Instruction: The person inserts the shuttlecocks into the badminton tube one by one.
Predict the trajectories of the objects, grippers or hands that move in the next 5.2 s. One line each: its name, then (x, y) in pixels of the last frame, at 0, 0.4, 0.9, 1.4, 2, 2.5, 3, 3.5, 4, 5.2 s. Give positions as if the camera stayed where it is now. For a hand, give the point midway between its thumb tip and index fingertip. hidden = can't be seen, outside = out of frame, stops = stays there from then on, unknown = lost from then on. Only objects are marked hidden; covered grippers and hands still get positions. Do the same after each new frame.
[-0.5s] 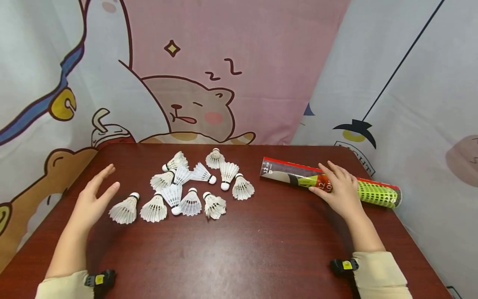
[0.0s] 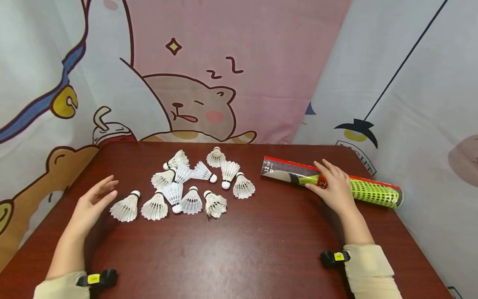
red and green shuttlecock tube: (329, 182) (329, 182) (330, 181) (330, 181) (332, 182) (332, 183) (331, 183) (328, 189) (327, 192) (325, 194)
white feather shuttlecock: (126, 208) (126, 208) (126, 208) (127, 207) (122, 207) (125, 197) (146, 188) (173, 188) (203, 187) (248, 184)
left hand: (119, 185) (121, 194) (123, 202) (122, 206) (116, 201) (117, 192) (138, 183) (168, 180) (196, 177) (247, 173)
right hand: (316, 174) (314, 176) (315, 177) (316, 177) (316, 177) (318, 179) (319, 182) (320, 188) (324, 194) (321, 197)

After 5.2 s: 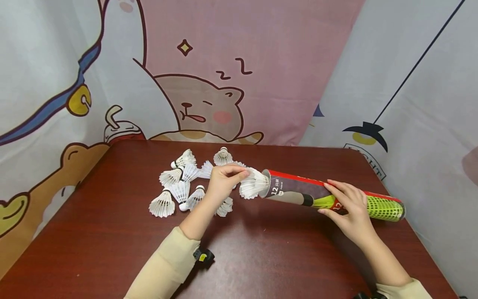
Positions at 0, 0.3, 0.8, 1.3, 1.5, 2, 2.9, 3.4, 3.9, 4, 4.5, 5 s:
white feather shuttlecock: (255, 184) (258, 185) (260, 188) (262, 190) hidden hidden hidden hidden hidden hidden hidden hidden
white feather shuttlecock: (163, 204) (163, 204) (163, 204) (163, 204) (163, 204) (163, 204) (163, 204) (163, 204) (162, 206) (162, 205) (156, 205) (167, 194)
left hand: (254, 173) (263, 176) (271, 179) (272, 181) (268, 179) (241, 177) (170, 187) (163, 197) (162, 201) (161, 201) (156, 194) (167, 182)

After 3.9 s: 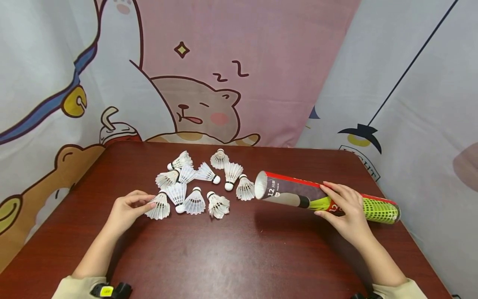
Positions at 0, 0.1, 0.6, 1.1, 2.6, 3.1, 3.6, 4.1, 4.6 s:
white feather shuttlecock: (159, 207) (159, 206) (153, 206) (164, 194) (250, 189) (252, 194) (253, 199) (253, 200) hidden
left hand: (158, 203) (158, 203) (153, 196) (163, 183) (250, 179) (258, 187) (262, 190) (262, 190) (242, 181)

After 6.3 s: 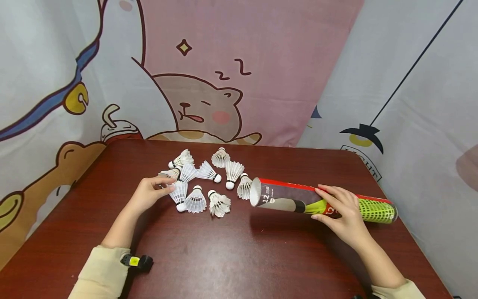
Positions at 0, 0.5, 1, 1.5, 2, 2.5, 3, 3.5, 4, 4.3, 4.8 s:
bluish-white plastic shuttlecock: (178, 194) (177, 196) (178, 189) (188, 179) (211, 180) (228, 183) (246, 186) (254, 191) (254, 191) hidden hidden
left hand: (179, 186) (176, 190) (174, 185) (182, 179) (205, 182) (221, 184) (241, 188) (258, 195) (263, 199) (263, 200) (245, 190)

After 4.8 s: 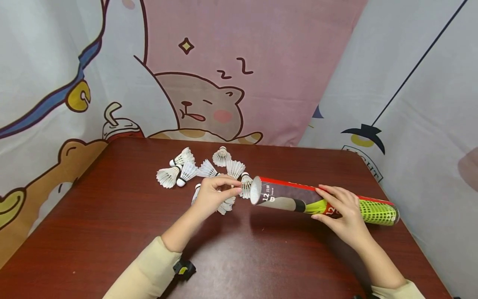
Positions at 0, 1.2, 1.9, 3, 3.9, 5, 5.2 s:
bluish-white plastic shuttlecock: (196, 194) (196, 194) (200, 197) (202, 189) (235, 191) (253, 196) hidden
left hand: (246, 189) (203, 195) (199, 193) (198, 180) (231, 180) (263, 189) (265, 191)

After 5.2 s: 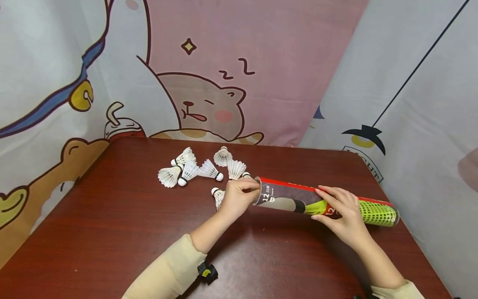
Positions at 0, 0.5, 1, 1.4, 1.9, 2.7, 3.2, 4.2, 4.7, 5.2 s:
white feather shuttlecock: (170, 175) (170, 175) (170, 175) (170, 175) (170, 175) (171, 175) (168, 172) (201, 162) (224, 176) (244, 191)
left hand: (266, 190) (261, 181) (224, 159) (190, 152) (174, 160) (167, 169) (162, 165) (192, 154) (217, 166) (240, 179)

